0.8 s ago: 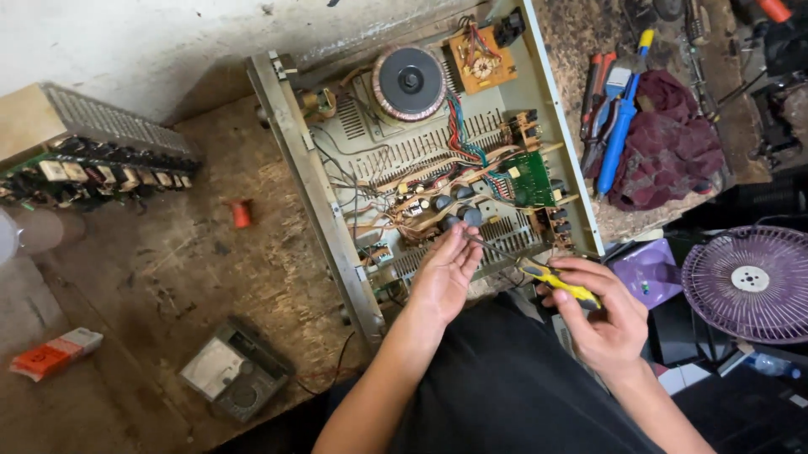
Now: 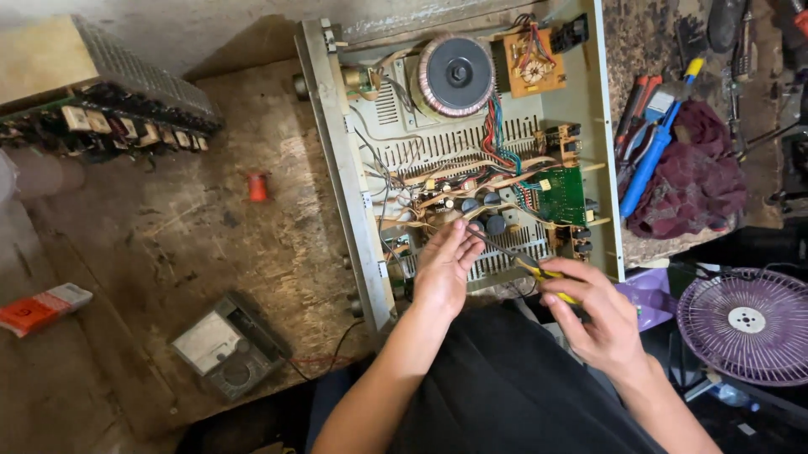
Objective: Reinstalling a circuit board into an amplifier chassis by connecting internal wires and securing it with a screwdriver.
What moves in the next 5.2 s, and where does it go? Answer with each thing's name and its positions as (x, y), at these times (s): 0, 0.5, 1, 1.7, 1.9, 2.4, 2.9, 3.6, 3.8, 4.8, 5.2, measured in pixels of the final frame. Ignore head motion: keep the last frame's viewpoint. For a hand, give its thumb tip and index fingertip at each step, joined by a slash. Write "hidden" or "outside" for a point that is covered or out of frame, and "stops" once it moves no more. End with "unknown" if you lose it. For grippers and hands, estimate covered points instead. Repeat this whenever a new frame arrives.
yellow and black screwdriver: (545, 277) (476, 221) (450, 202) (449, 199) (444, 199) hidden hidden hidden hidden hidden hidden
left hand: (461, 225)/(465, 223) (443, 216)/(447, 206) (437, 215)/(438, 202) (436, 218)/(436, 205) (432, 222)/(438, 206) (404, 271)/(420, 253) (341, 282)/(362, 271) (364, 289)/(372, 283) (348, 297)/(380, 297) (358, 291)/(353, 279) (369, 287)/(351, 280)
right hand: (549, 298)/(545, 286) (477, 231)/(470, 220) (443, 209)/(440, 201) (441, 208)/(440, 198) (436, 208)/(439, 201) (433, 200)/(437, 198) (418, 215)/(409, 207) (440, 216)/(433, 199) (436, 224)/(434, 204) (427, 213)/(430, 192) (435, 211)/(439, 201)

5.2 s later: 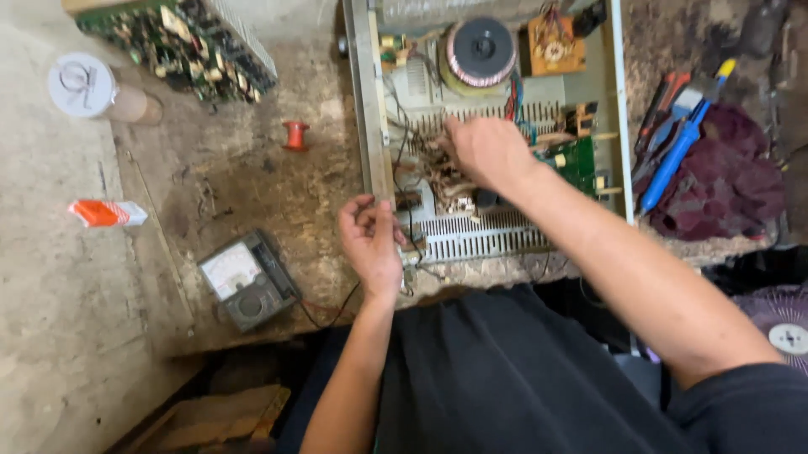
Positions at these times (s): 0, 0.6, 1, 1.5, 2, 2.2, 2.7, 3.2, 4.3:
left hand: (384, 205)/(369, 200) (389, 202)/(373, 200) (393, 200)/(382, 198) (391, 205)/(387, 199) (392, 205)/(387, 199) (393, 206)/(389, 201) (400, 207)/(395, 202) stops
right hand: (451, 142)/(457, 140) (454, 129)/(462, 141) (456, 147)/(442, 132) (463, 159)/(445, 133) (451, 152)/(445, 133) (442, 143)/(460, 136) (443, 127)/(460, 142) (448, 135)/(460, 138) (432, 136)/(455, 128)

